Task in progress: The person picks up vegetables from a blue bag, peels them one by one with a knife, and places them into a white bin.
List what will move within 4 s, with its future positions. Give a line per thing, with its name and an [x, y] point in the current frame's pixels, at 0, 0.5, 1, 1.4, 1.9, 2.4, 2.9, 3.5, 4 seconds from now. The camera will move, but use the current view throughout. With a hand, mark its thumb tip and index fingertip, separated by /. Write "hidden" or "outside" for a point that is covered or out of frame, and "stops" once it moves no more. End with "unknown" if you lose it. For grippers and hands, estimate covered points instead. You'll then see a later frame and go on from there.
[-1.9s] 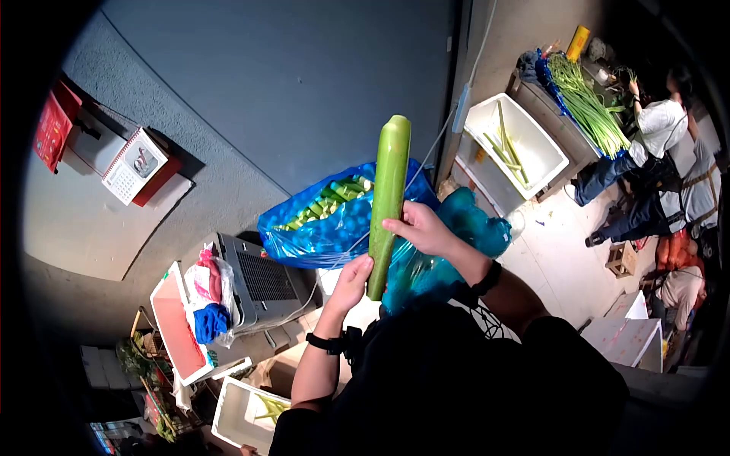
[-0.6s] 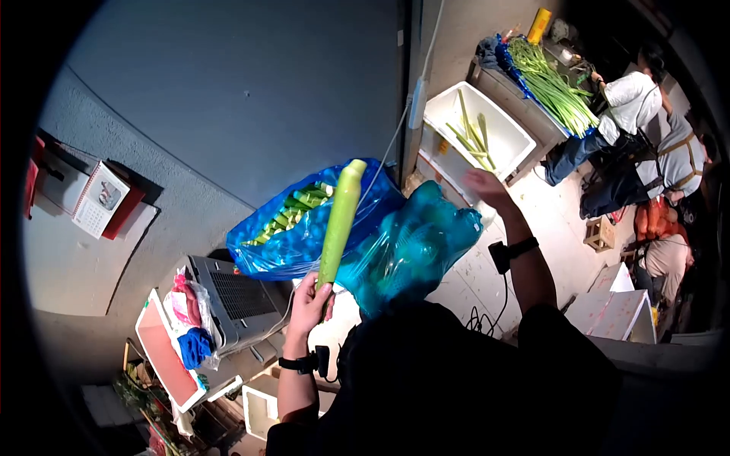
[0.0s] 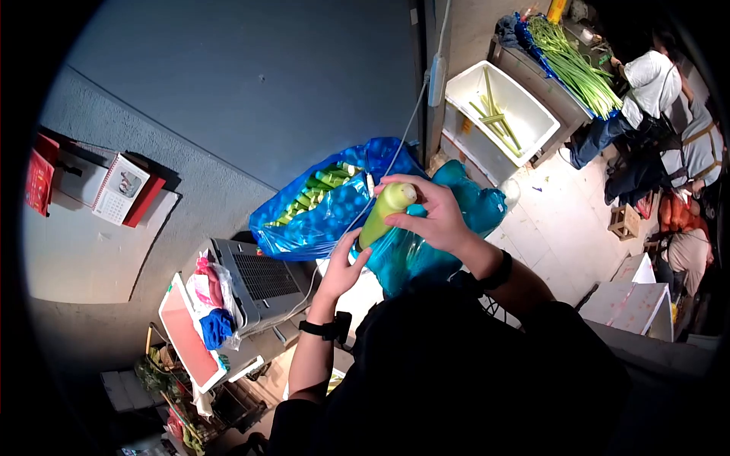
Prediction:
green vegetable stalk: [383, 214] [343, 241] [306, 289] [300, 270] [370, 226] [405, 233] [385, 241] [379, 248] [385, 246]
curved-blade knife: [370, 182] [370, 182] [361, 185] [363, 187] [424, 162] [468, 166] [444, 175] [426, 194] [435, 194]
left hand: [370, 252]/[364, 232] [341, 270]/[332, 260] [308, 309]/[306, 307] [302, 293]/[303, 292] [370, 253]/[366, 257] [406, 261]/[400, 265] [387, 271]/[383, 273] [375, 278]/[370, 278] [378, 275]/[374, 275]
right hand: [387, 221]/[383, 180] [348, 251]/[343, 222] [363, 183]/[368, 173] [363, 181]/[367, 181] [421, 190]/[423, 193] [456, 191]/[462, 202] [431, 198]/[428, 202] [401, 231]/[397, 216] [409, 229]/[403, 214]

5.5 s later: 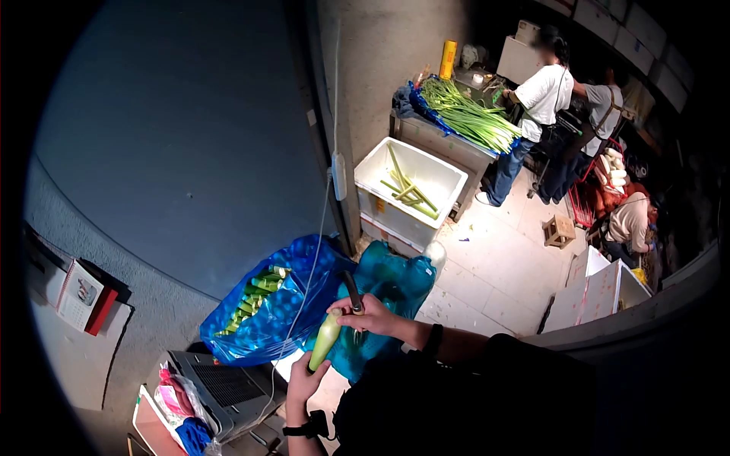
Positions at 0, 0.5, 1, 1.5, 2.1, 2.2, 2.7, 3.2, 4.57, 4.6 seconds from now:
green vegetable stalk: [325, 340] [311, 328] [313, 322] [347, 299] [400, 268] [403, 266] [387, 272] [363, 291] outside outside
curved-blade knife: [352, 292] [344, 257] [322, 305] [353, 280] [401, 253] [403, 253] [399, 243] [369, 239] [324, 319] [325, 319]
left hand: [328, 363]/[322, 361] [323, 344]/[313, 344] [323, 336]/[311, 338] [356, 314]/[344, 318] [407, 283]/[395, 287] [410, 281]/[398, 283] [394, 284]/[384, 285] [371, 302]/[361, 303] outside outside
right hand: [339, 322]/[329, 311] [335, 295]/[334, 289] [339, 308]/[348, 301] [378, 281]/[386, 276] [431, 255]/[438, 251] [435, 249]/[440, 246] [432, 245]/[439, 243] [400, 245]/[408, 242] [325, 347]/[327, 339] [326, 347]/[329, 338]

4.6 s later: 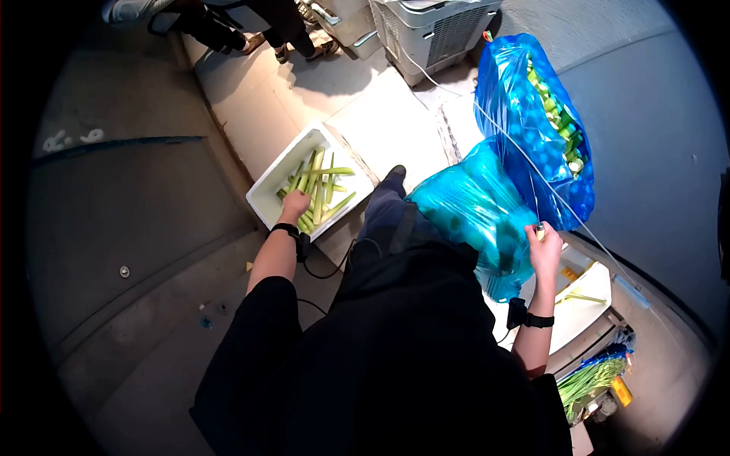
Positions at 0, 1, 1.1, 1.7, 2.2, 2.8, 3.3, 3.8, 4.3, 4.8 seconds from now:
curved-blade knife: [538, 219] [522, 251] [515, 253] [478, 255] [533, 212] [578, 185] [570, 192] stops
green vegetable stalk: hidden hidden hidden [554, 146] [568, 134] [594, 124] [612, 190] [607, 222] [608, 233] [617, 235]
long green husk: hidden hidden hidden hidden hidden hidden hidden hidden [630, 151] [635, 194]
left hand: [308, 197]/[304, 196] [533, 121]/[533, 117] [547, 127]/[548, 123] [558, 152]/[556, 143] [565, 121]/[565, 117] [566, 67]/[570, 71] [605, 145]/[619, 138] [588, 230]/[600, 218] [604, 179]/[610, 175] [601, 225]/[612, 224]
right hand: [529, 227]/[535, 233] [542, 251]/[539, 256] [534, 251]/[531, 256] [507, 253]/[504, 260] [553, 218]/[554, 218] [599, 173]/[596, 177] [605, 233]/[624, 237] [585, 238]/[585, 234] [599, 242]/[599, 232] [592, 247]/[597, 240]

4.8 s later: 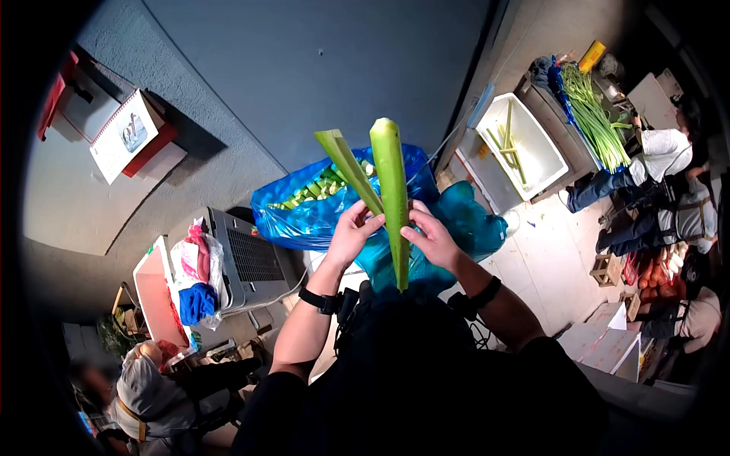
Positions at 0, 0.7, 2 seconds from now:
green vegetable stalk: [392, 196] [394, 185] [373, 188]
long green husk: [352, 172] [367, 113] hidden
left hand: [383, 218]/[385, 198] [399, 213]/[406, 204] [390, 204]/[388, 191]
right hand: [402, 231]/[397, 223] [406, 224]/[413, 206] [402, 258]/[413, 251]

